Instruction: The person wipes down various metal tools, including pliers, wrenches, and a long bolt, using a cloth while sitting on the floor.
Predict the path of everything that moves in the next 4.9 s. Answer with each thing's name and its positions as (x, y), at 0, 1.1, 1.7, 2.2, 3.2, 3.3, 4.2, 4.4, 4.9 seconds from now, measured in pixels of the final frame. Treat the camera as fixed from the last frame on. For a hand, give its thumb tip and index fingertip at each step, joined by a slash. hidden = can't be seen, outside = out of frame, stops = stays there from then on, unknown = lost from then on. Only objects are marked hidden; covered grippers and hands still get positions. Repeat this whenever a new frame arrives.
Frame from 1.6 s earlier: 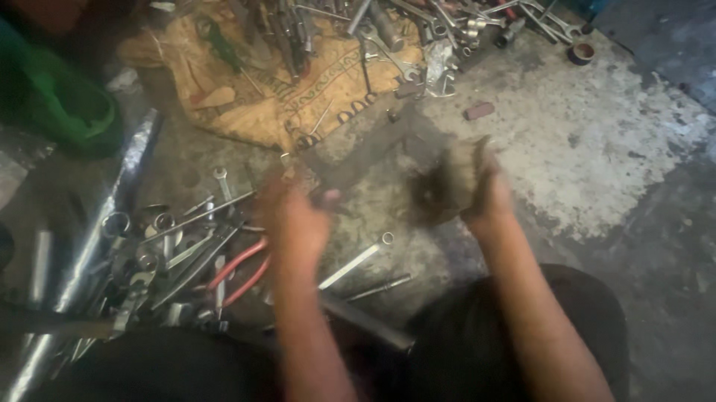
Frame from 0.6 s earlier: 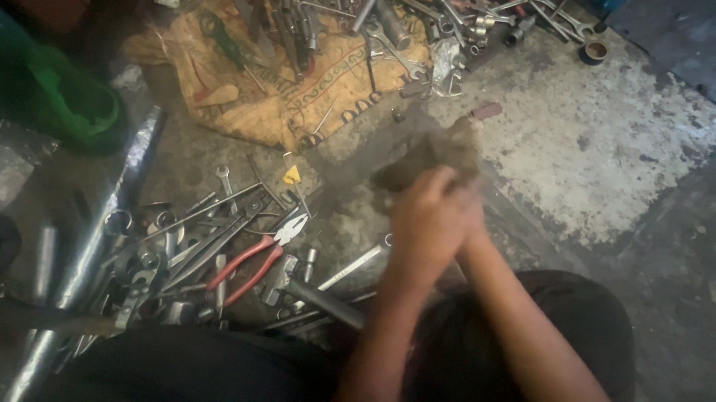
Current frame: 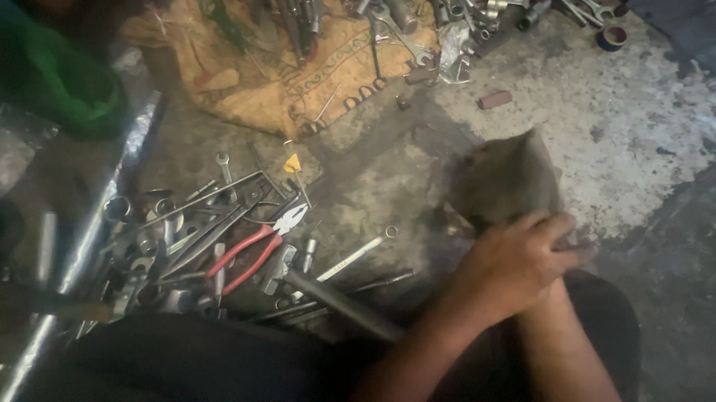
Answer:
dark greasy cloth: (487, 190) (500, 197) (500, 196) (454, 197) (415, 211) (414, 210) (422, 204) (422, 206) (427, 214)
small dark metal bit: hidden (309, 203) (323, 196) (337, 189) (375, 190) (374, 189) (366, 183) (370, 187) (368, 189)
left hand: (555, 261)/(588, 249) (330, 212)/(321, 206) (314, 222)/(310, 222) (346, 196)/(329, 198) (381, 185)/(382, 175) (383, 181)/(383, 173) (379, 184)/(381, 160) (381, 181)/(384, 164) (380, 182)/(382, 172)
right hand: (485, 182)/(492, 171) (491, 170)/(492, 141) (487, 164)/(485, 136) (456, 186)/(441, 162) (391, 190)/(393, 186) (392, 188)/(395, 197) (425, 190)/(428, 169) (413, 178)/(415, 170) (418, 191)/(418, 168)

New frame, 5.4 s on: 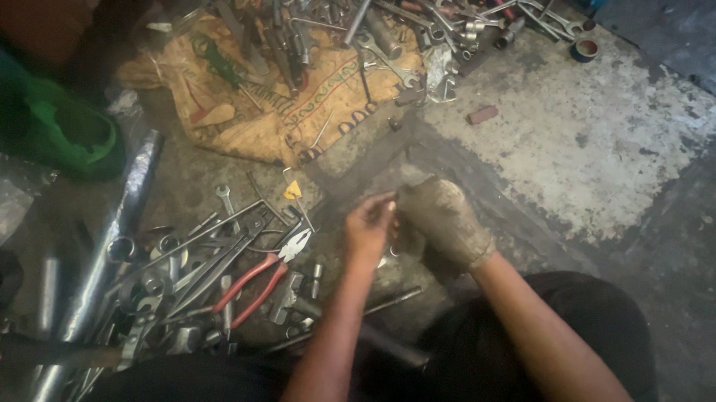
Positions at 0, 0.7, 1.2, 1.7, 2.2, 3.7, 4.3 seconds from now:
dark greasy cloth: (425, 234) (459, 213) (480, 202) (467, 203) (444, 207) (456, 204) (410, 177)
thin silver hex key: (320, 134) (320, 134) (320, 134) (322, 136) (379, 149) (468, 160) hidden
left hand: (393, 207)/(395, 195) (296, 217)/(291, 217) (368, 222)/(366, 207) (328, 150)/(322, 153) (378, 166)/(385, 173) (454, 195)/(445, 193) (433, 223)/(426, 206)
right hand: (411, 206)/(412, 201) (457, 186)/(460, 168) (472, 181)/(478, 175) (457, 189)/(462, 184) (429, 193)/(432, 187) (442, 234)/(447, 195) (439, 207)/(426, 174)

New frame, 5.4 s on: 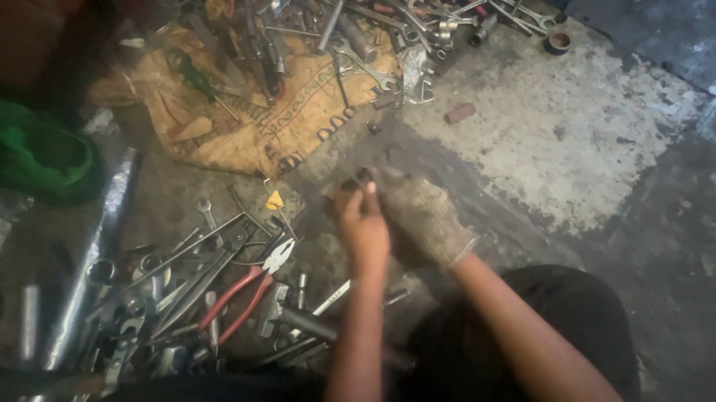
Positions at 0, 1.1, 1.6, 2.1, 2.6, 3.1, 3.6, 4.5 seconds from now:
dark greasy cloth: (397, 223) (414, 223) (400, 218) (452, 196) (472, 180) (485, 167) (472, 174) (392, 191)
long black hex key: (341, 85) (341, 85) (341, 85) (341, 85) (341, 85) (356, 52) (344, 128) (404, 198)
left hand: (368, 184)/(374, 185) (382, 186)/(379, 189) (365, 180)/(370, 164) (269, 262)/(241, 249) (372, 245)/(353, 220) (363, 79)/(361, 79) (339, 145)/(337, 148) (406, 209)/(402, 204)
right hand: (406, 218)/(397, 193) (406, 199)/(402, 193) (413, 218)/(383, 202) (450, 155)/(444, 150) (479, 156)/(484, 137) (495, 143)/(497, 137) (477, 148)/(478, 145) (413, 211)/(404, 189)

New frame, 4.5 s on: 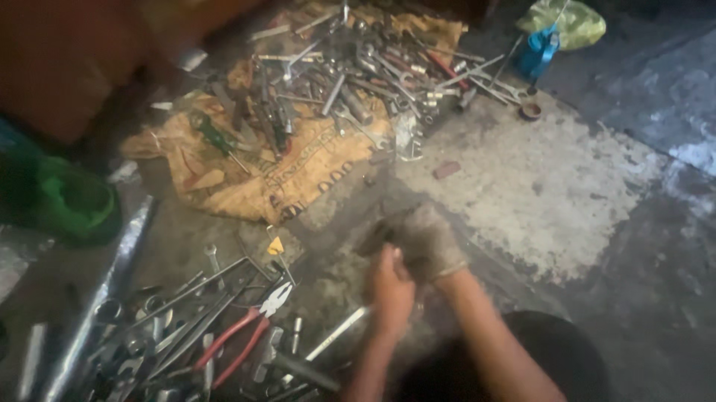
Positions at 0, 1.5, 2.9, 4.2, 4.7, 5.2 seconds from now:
dark greasy cloth: (386, 237) (410, 243) (413, 238) (418, 253) (430, 244) (426, 245)
long black hex key: (389, 238) (412, 252) (377, 232) hidden hidden hidden
left hand: (398, 253)/(394, 249) (415, 260)/(418, 265) (382, 244)/(371, 247) (268, 308)/(254, 304) (314, 267)/(304, 267) (289, 269)/(278, 267)
right hand: (405, 255)/(396, 235) (418, 234)/(412, 212) (433, 198)/(432, 203) (418, 219)/(414, 218) (461, 193)/(448, 198) (454, 197)/(443, 199)

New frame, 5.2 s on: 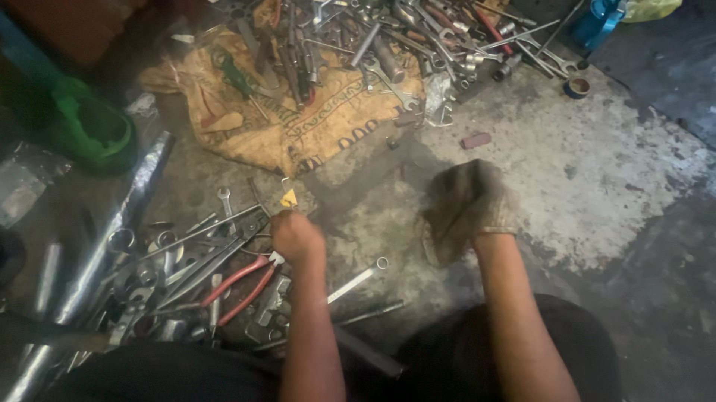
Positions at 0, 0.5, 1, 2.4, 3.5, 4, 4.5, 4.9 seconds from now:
dark greasy cloth: (450, 214) (450, 216) (455, 218) (461, 196) (419, 225) (428, 204) stops
hex key with yellow tag: (289, 199) (340, 194) (404, 177) (430, 177) (436, 177) (434, 174) stops
left hand: (303, 222)/(293, 218) (364, 230)/(355, 233) (396, 224)/(394, 223) (431, 211)/(436, 216) (393, 188)/(388, 187) (253, 154)/(260, 148) (234, 241)/(228, 240) (244, 242)/(239, 237)
right hand: (489, 166)/(476, 167) (472, 172)/(468, 170) (484, 171)/(483, 177) (441, 208)/(492, 166) (411, 207)/(406, 198) (451, 174)/(449, 167) (438, 189)/(445, 177) (441, 188)/(438, 177)

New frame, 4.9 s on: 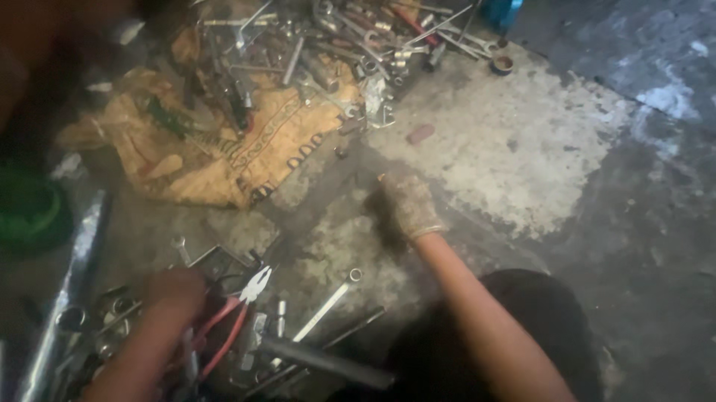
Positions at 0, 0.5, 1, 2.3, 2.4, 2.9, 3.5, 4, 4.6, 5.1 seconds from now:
dark greasy cloth: (386, 212) (382, 212) (382, 212) (390, 213) (388, 211) (370, 248) (373, 235) (398, 202) (366, 217) (369, 215)
silver open-end wrenches: (331, 96) (331, 96) (318, 91) (356, 141) (356, 196) (318, 237) (332, 224) (361, 202) (368, 219) (375, 219)
left hand: (205, 290)/(198, 286) (232, 277)/(234, 260) (324, 126)/(325, 124) (335, 165)/(339, 155) (342, 217)/(340, 196) (334, 226)/(329, 242) (337, 219)/(340, 230) (365, 222)/(368, 233) (376, 238)/(366, 222) (376, 242)/(373, 232)
right hand: (392, 191)/(386, 180) (394, 199)/(382, 177) (389, 191)/(383, 166) (397, 188)/(390, 176) (392, 186)/(385, 175) (365, 254)/(350, 235) (379, 243)/(359, 224) (384, 192)/(392, 172) (372, 230)/(371, 206) (383, 232)/(387, 193)

